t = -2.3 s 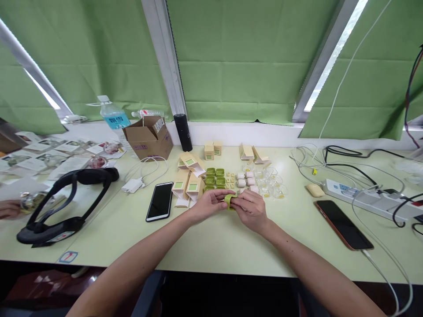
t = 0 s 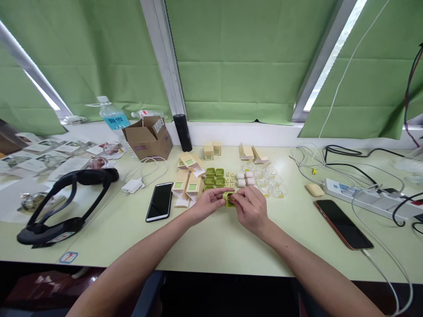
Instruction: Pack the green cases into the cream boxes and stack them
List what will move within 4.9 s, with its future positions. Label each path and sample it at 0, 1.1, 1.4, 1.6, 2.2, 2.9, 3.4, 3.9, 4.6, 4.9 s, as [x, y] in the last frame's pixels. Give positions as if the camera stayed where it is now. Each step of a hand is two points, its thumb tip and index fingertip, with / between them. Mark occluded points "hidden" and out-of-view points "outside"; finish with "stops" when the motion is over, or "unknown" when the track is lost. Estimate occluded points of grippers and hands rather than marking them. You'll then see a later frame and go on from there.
left hand: [229, 202]/[235, 190] [225, 196]/[230, 186] [224, 197]/[228, 185] [223, 197]/[227, 189] [223, 197]/[228, 190] [225, 193]/[228, 195] [229, 196]/[230, 197] [226, 196]/[230, 195] [224, 197]/[232, 195] [224, 199]/[233, 196]
right hand: [236, 197]/[231, 200] [237, 200]/[229, 194] [228, 204]/[229, 195] [230, 202]/[229, 198] [229, 204]/[229, 198] [232, 201]/[233, 192] [231, 204]/[231, 193] stops

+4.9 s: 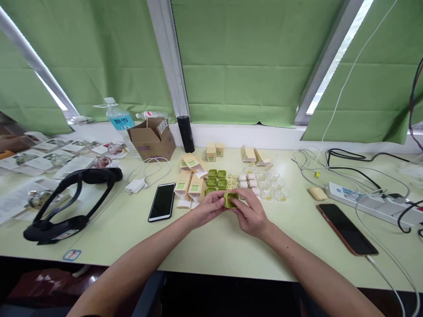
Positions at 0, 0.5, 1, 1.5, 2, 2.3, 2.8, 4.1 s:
green plastic case base: [231, 201] [231, 200] [230, 200] [219, 183] [220, 184] [223, 187] [228, 193] [224, 192]
white rounded insert: hidden hidden hidden hidden hidden [240, 187] [237, 194] [231, 193]
left hand: [227, 201]/[235, 198] [226, 200]/[235, 196] [225, 200]/[234, 193] [215, 186]/[219, 176] [215, 185]/[219, 177] [220, 187]/[223, 180] [229, 197]/[230, 187] [231, 200]/[228, 182]
right hand: [234, 207]/[227, 200] [234, 206]/[227, 203] [232, 207]/[230, 196] [246, 196]/[244, 189] [246, 196]/[244, 192] [239, 190]/[240, 187] [236, 195]/[234, 192] [232, 198]/[228, 192]

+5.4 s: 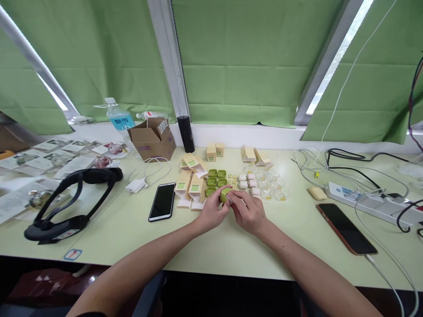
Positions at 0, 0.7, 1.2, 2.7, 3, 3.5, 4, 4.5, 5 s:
green plastic case base: [225, 195] [224, 196] [226, 197] [220, 188] [220, 188] [217, 183] [224, 188] [228, 193] [228, 194]
white rounded insert: hidden [228, 197] [229, 200] [221, 185] [222, 186] [220, 182] [228, 192] [232, 196] hidden
clear plastic case cover: [266, 194] [266, 194] [266, 194] [270, 191] [271, 180] [242, 187] [234, 199] stops
left hand: [232, 200]/[232, 187] [236, 201]/[235, 189] [231, 201]/[233, 197] [217, 186]/[223, 180] [218, 187]/[225, 180] [216, 186]/[220, 175] [224, 195]/[227, 180] [226, 200]/[232, 185] [228, 202]/[232, 185]
right hand: [234, 201]/[227, 194] [234, 202]/[230, 188] [232, 203]/[228, 190] [274, 194]/[272, 197] [271, 182]/[270, 184] [243, 194]/[244, 183] [236, 197]/[234, 186] stops

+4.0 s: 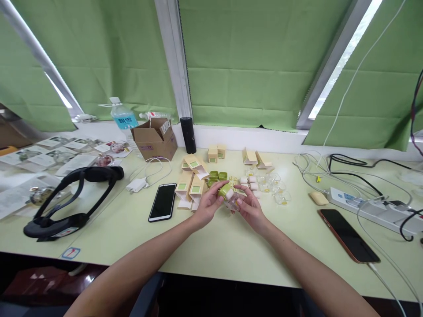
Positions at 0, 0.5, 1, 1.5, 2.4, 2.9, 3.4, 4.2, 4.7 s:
green plastic case base: [225, 190] [229, 195] [229, 197] [235, 194] [235, 196] [239, 198] [237, 200] [241, 200] [241, 200]
cream box with green label: [193, 163] [193, 163] [193, 163] [193, 163] [193, 163] [193, 163] [194, 163] [230, 173] [241, 177]
left hand: [225, 197]/[228, 182] [227, 202]/[233, 187] [228, 205]/[233, 187] [231, 202]/[228, 188] [231, 204]/[232, 191] [206, 177]/[204, 166] [202, 166]/[201, 162] [224, 189]/[230, 180] [225, 191]/[229, 178]

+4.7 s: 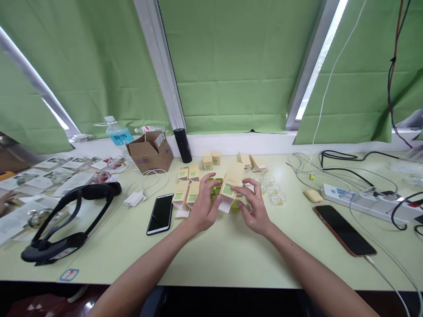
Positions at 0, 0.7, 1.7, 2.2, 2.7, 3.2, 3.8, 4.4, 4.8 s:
cream box with green label: [231, 182] [227, 189] [228, 188] [225, 191] stops
left hand: [220, 198]/[222, 184] [222, 203]/[224, 192] [228, 215]/[225, 187] [224, 206]/[222, 189] [224, 205]/[222, 190] [227, 208]/[222, 191] [226, 204]/[223, 193] stops
right hand: [241, 202]/[232, 189] [234, 206]/[231, 193] [235, 203]/[233, 190] [233, 210]/[230, 193] [231, 210]/[229, 194] [231, 209]/[230, 194] stops

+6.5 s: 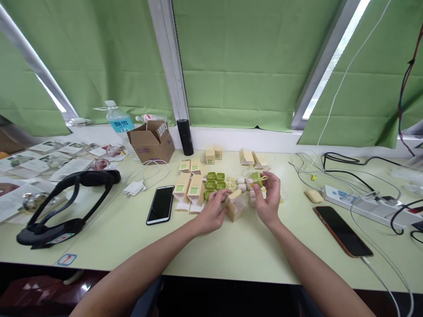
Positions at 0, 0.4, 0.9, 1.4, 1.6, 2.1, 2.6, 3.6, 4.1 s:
green plastic case base: [254, 180] [254, 182] [238, 200] [238, 197] [235, 200] [231, 202] [230, 205] hidden hidden
clear plastic case cover: [246, 182] [245, 183] [230, 202] [229, 198] hidden hidden hidden hidden hidden
left hand: [225, 212]/[231, 193] [230, 210]/[230, 199] [226, 207]/[234, 198] [220, 206]/[230, 190] [221, 206]/[231, 189] [222, 207]/[231, 188] [222, 206]/[230, 187] [226, 203]/[225, 189] [225, 206]/[228, 200]
right hand: [256, 184]/[263, 174] [254, 189]/[264, 177] [238, 209]/[245, 197] [236, 206]/[240, 196] [235, 207]/[233, 199] [237, 200]/[233, 202] [234, 201]/[232, 204] [234, 201]/[234, 193] [237, 201]/[236, 203]

